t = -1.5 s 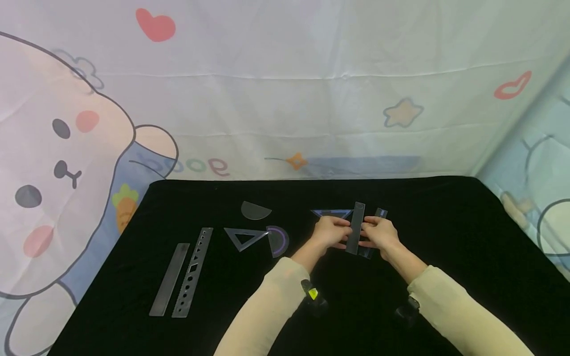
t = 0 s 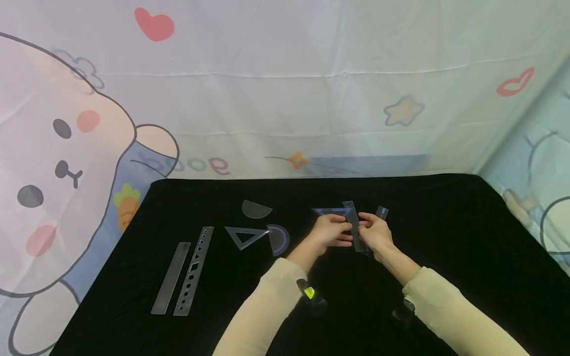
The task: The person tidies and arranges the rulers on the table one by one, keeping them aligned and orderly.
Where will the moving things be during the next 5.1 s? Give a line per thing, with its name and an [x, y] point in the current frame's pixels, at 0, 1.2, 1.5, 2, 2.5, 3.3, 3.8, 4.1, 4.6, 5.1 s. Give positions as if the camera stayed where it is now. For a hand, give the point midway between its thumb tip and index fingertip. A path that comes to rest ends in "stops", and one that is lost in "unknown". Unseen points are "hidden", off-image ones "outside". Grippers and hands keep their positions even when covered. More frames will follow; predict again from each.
clear plastic straight ruler: [354, 226] [332, 235] [328, 237] [314, 244] [298, 248] [273, 251] [255, 257] [245, 260] [231, 264] [220, 268]
left hand: [343, 219] [322, 220] [319, 221] [308, 226] [292, 229] [271, 233] [254, 238] [244, 241] [232, 243] [221, 247]
right hand: [354, 218] [331, 225] [326, 229] [314, 235] [298, 240] [276, 244] [258, 249] [249, 252] [237, 256] [226, 261]

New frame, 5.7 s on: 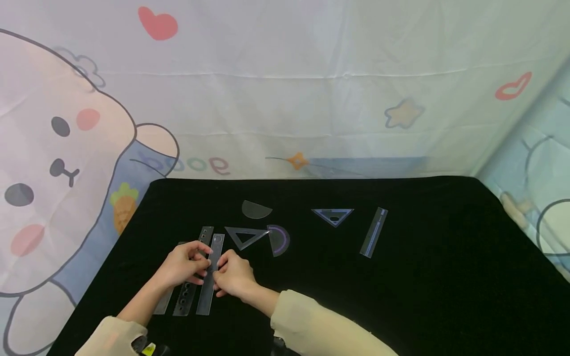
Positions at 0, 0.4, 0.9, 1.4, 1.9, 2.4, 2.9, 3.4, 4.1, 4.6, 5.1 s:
left hand: [214, 252] [213, 253] [214, 254] [214, 256] [214, 256] [214, 257] [213, 257] [217, 249] [234, 237] [252, 228] [276, 222]
right hand: [219, 265] [218, 265] [221, 256] [222, 256] [221, 255] [221, 255] [221, 255] [225, 252] [250, 241] [276, 225] [305, 215]

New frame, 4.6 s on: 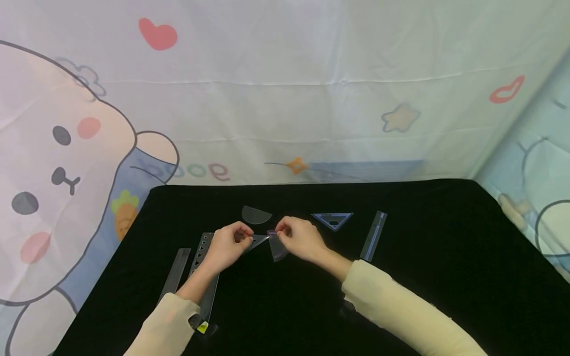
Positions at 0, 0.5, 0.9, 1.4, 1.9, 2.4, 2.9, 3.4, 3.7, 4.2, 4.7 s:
left hand: [252, 233] [276, 226] [297, 225] [321, 227] [336, 226] [349, 228] [358, 231] stops
right hand: [276, 230] [304, 219] [328, 215] [351, 213] [368, 217] [374, 222] [375, 228] stops

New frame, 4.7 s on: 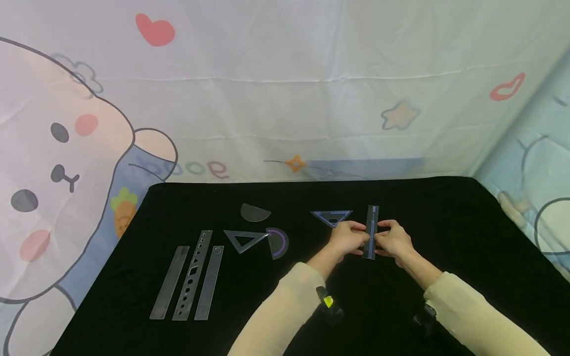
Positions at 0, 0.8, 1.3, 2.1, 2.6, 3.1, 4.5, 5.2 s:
blue-striped straight ruler: [371, 232] [352, 233] [339, 235] [322, 239] [304, 246] [288, 253] [242, 283] [231, 293]
left hand: [361, 230] [345, 226] [332, 227] [314, 231] [298, 237] [284, 243] [239, 268] [230, 276]
right hand: [370, 227] [352, 227] [340, 230] [321, 233] [306, 239] [291, 245] [247, 272] [239, 277]

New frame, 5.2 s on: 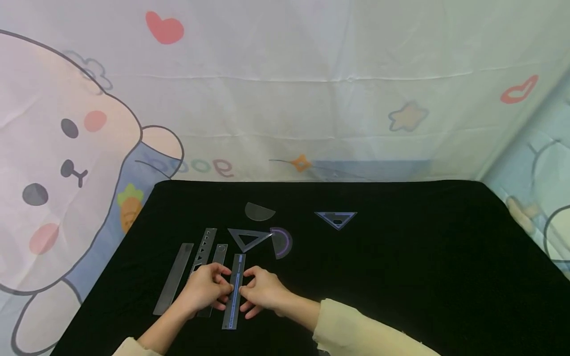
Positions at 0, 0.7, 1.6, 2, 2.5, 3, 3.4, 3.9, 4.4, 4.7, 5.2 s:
blue-striped straight ruler: [234, 291] [232, 283] stops
left hand: [234, 274] [232, 268] [231, 264] [231, 263] [231, 263] [231, 263] [232, 250] [232, 231] [230, 217] stops
right hand: [242, 275] [240, 266] [238, 265] [238, 263] [238, 262] [240, 260] [245, 247] [256, 234] [262, 227] stops

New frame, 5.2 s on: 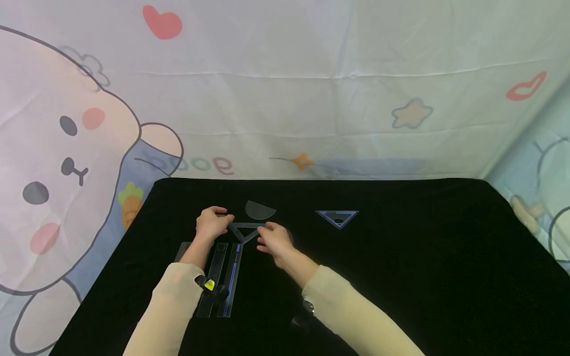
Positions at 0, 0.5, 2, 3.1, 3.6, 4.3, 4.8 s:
clear triangular set square: [246, 230] [246, 229] [249, 226] [255, 227] [259, 232] [262, 240] [263, 244]
left hand: [231, 211] [234, 211] [245, 219] [246, 224] [252, 232] [257, 240] [261, 243]

